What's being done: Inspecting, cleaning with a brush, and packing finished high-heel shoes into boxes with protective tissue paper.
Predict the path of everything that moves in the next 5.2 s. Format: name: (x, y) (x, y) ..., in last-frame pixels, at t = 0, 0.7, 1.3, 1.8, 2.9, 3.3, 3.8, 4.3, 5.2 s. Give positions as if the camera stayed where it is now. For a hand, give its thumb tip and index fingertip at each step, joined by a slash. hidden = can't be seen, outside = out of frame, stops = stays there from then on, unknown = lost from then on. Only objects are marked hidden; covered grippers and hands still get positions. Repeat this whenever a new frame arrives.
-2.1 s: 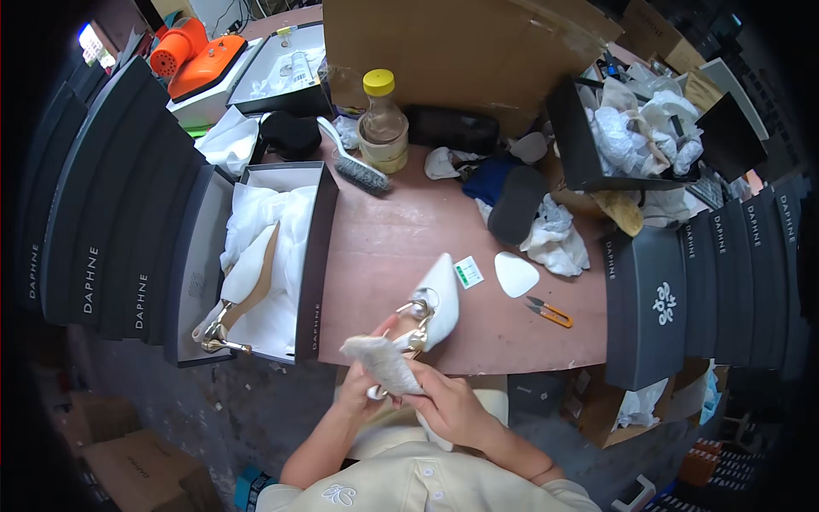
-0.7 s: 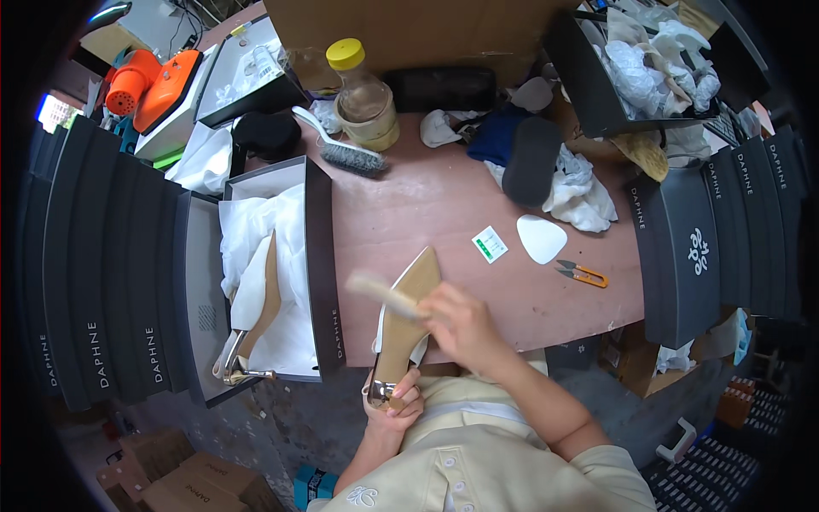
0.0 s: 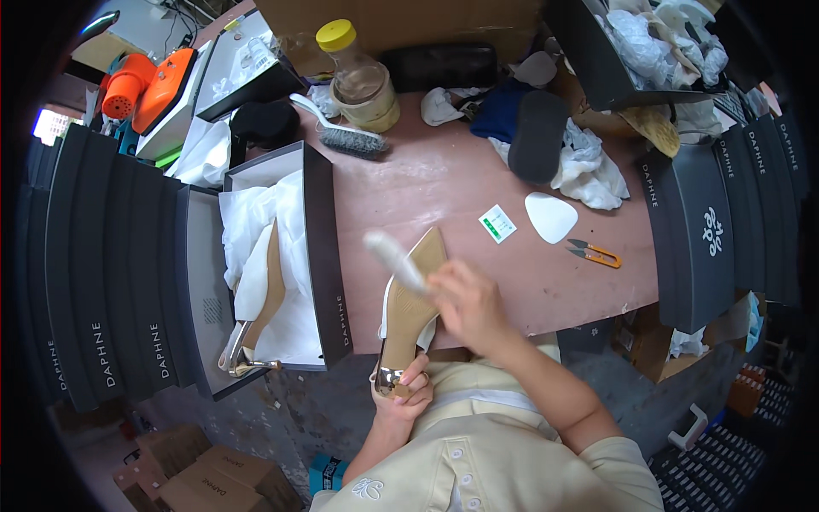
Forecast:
white slingback high-heel shoe: (408, 314) (447, 271) (481, 242) (504, 231) (524, 266) stops
white slingback high-heel shoe: (256, 297) (256, 297) (256, 297) (282, 303) (417, 283) stops
insole-shaped cleaning pad: (402, 266) (639, 143) (636, 192) stops
open gray shoe box: (284, 260) (284, 260) (284, 260) (284, 260) (325, 281) (327, 292) stops
long white foam wrapping sheet: (292, 307) (292, 307) (292, 307) (292, 307) (292, 307) (350, 267) (299, 267) (258, 147) (163, 336)
white tissue shoe bag: (262, 214) (262, 214) (262, 214) (262, 214) (298, 244) (552, 172) (426, 188) stops
left hand: (389, 361)/(405, 357) (435, 338)/(430, 304) (257, 348)/(225, 340) (293, 380)/(280, 372) (391, 362)/(367, 349) (343, 278)/(320, 243) (275, 270)/(277, 244) (273, 282)/(267, 275) (223, 488)/outside
right hand: (431, 298)/(427, 285) (632, 181)/(645, 166) (494, 325)/(508, 257) (517, 313)/(533, 248) (339, 262)/(317, 241) (566, 59)/(546, 70) (401, 244)/(372, 111) outside (345, 241)/(303, 211)

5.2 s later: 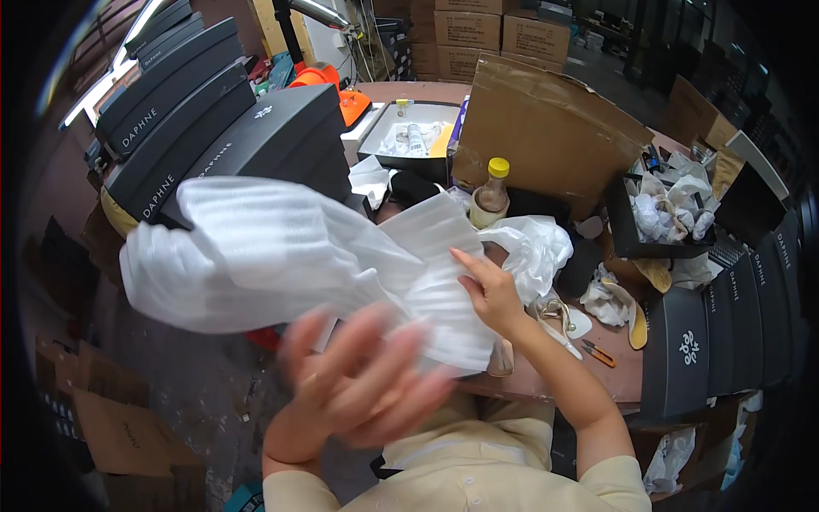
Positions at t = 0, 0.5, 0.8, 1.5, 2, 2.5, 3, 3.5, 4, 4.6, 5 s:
long white foam wrapping sheet: (320, 262) (369, 276) (380, 293) (340, 312) (337, 282) (345, 275) (378, 243) stops
white tissue shoe bag: (534, 253) (534, 253) (534, 253) (534, 253) (534, 253) (534, 253) (608, 249) (493, 248) (447, 260) (496, 254) (487, 263)
left hand: (383, 338)/(382, 326) (405, 332)/(410, 282) (398, 354)/(408, 333) (415, 345)/(414, 303) (412, 332)/(419, 284) (433, 291)/(428, 263) (503, 258)/(509, 245) (402, 210)/(408, 225) (386, 222)/(418, 222) (442, 331)/(433, 282) (463, 344)/(440, 278)
right hand: (463, 279)/(454, 250) (474, 295)/(475, 273) (477, 285)/(471, 270) (436, 363)/(430, 317) (423, 370)/(422, 325) (452, 333)/(454, 306) (645, 253)/(641, 230) (585, 225)/(584, 220) (483, 266)/(474, 244) (530, 225)/(515, 220) (488, 345)/(502, 306)

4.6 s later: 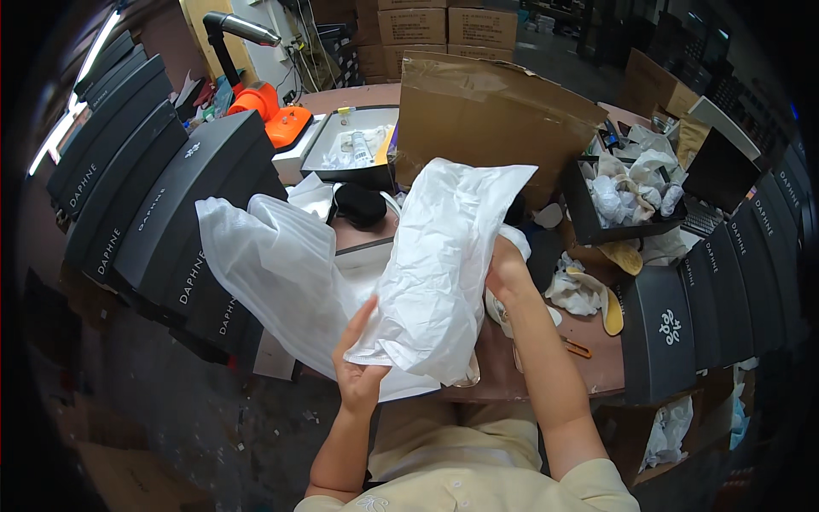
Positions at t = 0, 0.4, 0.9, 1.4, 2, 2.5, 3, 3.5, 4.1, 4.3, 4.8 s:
white slingback high-heel shoe: (468, 371) (468, 371) (474, 345) (517, 346) (539, 364) hidden hidden hidden hidden hidden hidden
long white foam wrapping sheet: (294, 288) (294, 288) (294, 288) (294, 288) (294, 288) (294, 288) (294, 288) (294, 288) (305, 298) (406, 293) (433, 281)
white tissue shoe bag: (438, 269) (424, 283) (399, 298) (428, 156) (443, 256) (482, 304) (452, 277) (489, 281) hidden hidden hidden
left hand: (393, 354)/(380, 303) (418, 363)/(385, 298) (337, 290)/(341, 255) (432, 120)/(446, 95) (535, 277)/(525, 257) (482, 390)/(505, 365) (416, 329)/(417, 293) (417, 299)/(402, 264) (310, 319)/(316, 305) (406, 320)/(402, 269) (446, 357)/(451, 326)
right hand: (482, 225)/(467, 221) (446, 361)/(454, 321) (464, 375)/(483, 326) (563, 406)/(542, 357) (533, 397)/(517, 354) (512, 341)/(502, 317) (461, 346)/(488, 304) (439, 343)/(460, 299) (370, 360)/(385, 339) (368, 365)/(383, 344) (510, 279)/(520, 254)

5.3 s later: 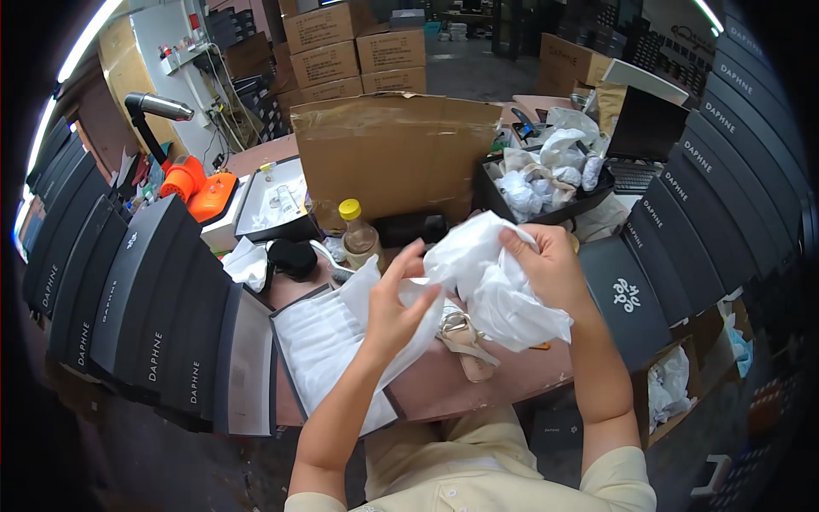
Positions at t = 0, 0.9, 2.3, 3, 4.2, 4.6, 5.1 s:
white tissue shoe bag: (496, 282) (371, 345) (416, 306) (429, 346) (499, 461) (357, 352) (362, 353)
left hand: (428, 287)/(417, 257) (268, 351)/(282, 334) (505, 374)/(519, 347) (431, 257)/(447, 279) (516, 459)/(534, 445) (372, 371)/(369, 343) (367, 394)/(345, 360)
right hand: (503, 233)/(505, 256) (478, 362)/(479, 302) (456, 417)/(458, 385) (537, 442)/(552, 385) (513, 458)/(498, 421) (299, 291)/(299, 305) (318, 316)/(336, 309)

